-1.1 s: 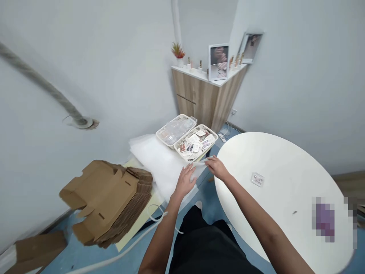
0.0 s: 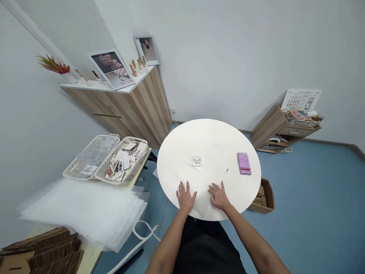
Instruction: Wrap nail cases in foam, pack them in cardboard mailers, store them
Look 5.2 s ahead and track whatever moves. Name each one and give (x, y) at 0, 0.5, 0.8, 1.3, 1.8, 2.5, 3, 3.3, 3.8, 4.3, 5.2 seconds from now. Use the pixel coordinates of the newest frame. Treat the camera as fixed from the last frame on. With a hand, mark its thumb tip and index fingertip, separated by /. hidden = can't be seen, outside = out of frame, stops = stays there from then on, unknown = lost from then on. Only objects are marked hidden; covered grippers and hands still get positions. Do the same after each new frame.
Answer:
white foam sheet: (201, 194) (190, 176) (190, 169) (195, 164) (195, 164) (196, 170) (197, 168) (197, 167) (196, 162) (196, 167) (196, 162)
small clear nail case: (197, 161) (196, 160) (200, 157) (203, 155) (195, 165) (197, 169) (197, 169) (197, 169) hidden hidden hidden
left hand: (195, 192)/(188, 182) (192, 192)/(185, 177) (191, 190)/(185, 174) (194, 178)/(196, 162) (190, 189)/(191, 177) (186, 189)/(192, 187) (187, 177)/(188, 178) (191, 176)/(194, 169) (193, 179)/(198, 169) (193, 181)/(197, 173) (193, 169)/(196, 165)
right hand: (213, 195)/(207, 191) (200, 168)/(197, 158) (203, 164)/(201, 154) (207, 163)/(204, 154) (200, 174)/(195, 164) (207, 190)/(202, 188) (207, 177)/(207, 177) (207, 171)/(207, 173) (204, 170)/(202, 166) (201, 181)/(198, 174) (200, 169)/(198, 165)

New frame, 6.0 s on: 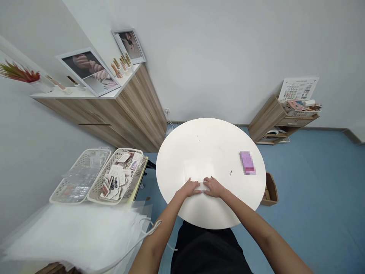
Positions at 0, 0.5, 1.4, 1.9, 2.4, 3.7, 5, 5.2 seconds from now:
white foam sheet: (199, 181) (199, 174) (199, 175) (195, 175) (195, 176) (200, 170) (197, 163) (197, 162)
left hand: (201, 191)/(201, 187) (197, 173)/(197, 172) (200, 190)/(203, 180) (191, 189)/(197, 180) (188, 177)/(189, 177) (201, 191)/(204, 179) (201, 176)/(201, 165) (200, 177)/(201, 166)
right hand: (205, 192)/(203, 186) (203, 174)/(202, 171) (211, 179)/(211, 178) (205, 188)/(200, 181) (204, 190)/(199, 180) (203, 182)/(196, 176) (200, 159)/(199, 157) (203, 161)/(201, 158)

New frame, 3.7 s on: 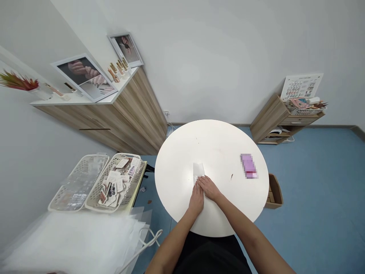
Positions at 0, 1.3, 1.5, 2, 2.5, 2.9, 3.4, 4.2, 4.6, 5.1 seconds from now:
white foam sheet: (199, 174) (197, 168) (197, 166) (198, 164) stops
brown cardboard mailer: hidden hidden hidden hidden outside outside outside outside (78, 271) (210, 197)
left hand: (201, 197)/(204, 184) (200, 181)/(200, 170) (200, 181)/(200, 170) (198, 178)/(201, 167) (155, 213)/(158, 204) outside outside outside outside (199, 218)/(204, 210)
right hand: (203, 188)/(195, 181) (199, 163)/(199, 161) (202, 166)/(201, 162) (206, 175)/(201, 167) (171, 184)/(167, 181) outside outside outside (120, 263)/(116, 262) (222, 207)/(220, 210)

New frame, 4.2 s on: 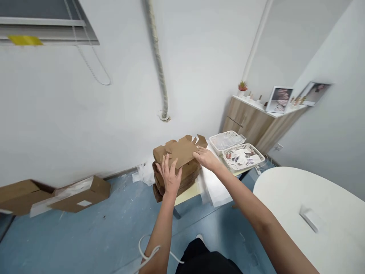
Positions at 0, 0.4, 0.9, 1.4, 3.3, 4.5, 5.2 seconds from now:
brown cardboard mailer: (184, 151) (276, 171) (333, 249) (318, 243) (309, 238) (309, 237) (319, 243)
left hand: (181, 167)/(179, 159) (259, 187)/(263, 182) (295, 243)/(301, 246) (289, 248)/(300, 247) (294, 254)/(310, 236) (296, 258)/(310, 236) (302, 256)/(316, 239)
right hand: (197, 156)/(194, 160) (294, 190)/(282, 187) outside (314, 271)/(305, 268) unknown

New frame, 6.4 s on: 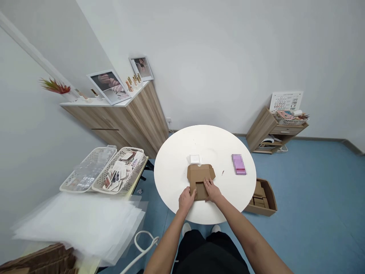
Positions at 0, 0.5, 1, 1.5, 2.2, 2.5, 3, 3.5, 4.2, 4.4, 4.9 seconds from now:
white foam sheet: (194, 159) (194, 159) (194, 159) (194, 161) (196, 166) (203, 179) (205, 178) (205, 182) (205, 182) (205, 182) hidden
brown cardboard mailer: (200, 183) (199, 183) (176, 183) (170, 175) (184, 173) (196, 171) (202, 167) (202, 171) (205, 177) (206, 180) (206, 185)
left hand: (193, 190)/(192, 189) (188, 191)/(189, 189) (186, 198)/(179, 183) (179, 185)/(170, 174) (191, 187)/(183, 171) (201, 188)/(195, 169) (206, 187)/(203, 168) (191, 163)/(186, 160) (195, 170)/(196, 164) (195, 179)/(198, 171) (199, 198)/(197, 187)
right hand: (206, 203)/(202, 180) (205, 204)/(200, 181) (186, 194)/(182, 178) (195, 160)/(202, 158) (197, 165)/(199, 164) (204, 179)/(205, 174) (206, 176)/(209, 172) unknown

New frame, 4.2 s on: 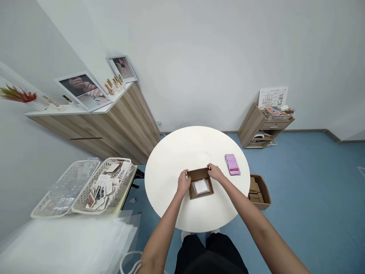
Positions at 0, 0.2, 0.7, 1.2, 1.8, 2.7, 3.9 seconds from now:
brown cardboard mailer: (200, 183) (201, 186) (201, 192) (201, 193) (199, 186) (198, 181) (197, 184)
left hand: (189, 177)/(189, 170) (189, 186)/(192, 178) (195, 207)/(191, 195) (192, 207)/(189, 191) (189, 189)/(188, 183) (187, 176)/(188, 181) (187, 192)/(188, 180)
right hand: (210, 172)/(207, 167) (214, 180)/(207, 175) (215, 203)/(212, 188) (214, 204)/(211, 190) (211, 185)/(208, 181) (206, 175)/(211, 178) (208, 191)/(206, 178)

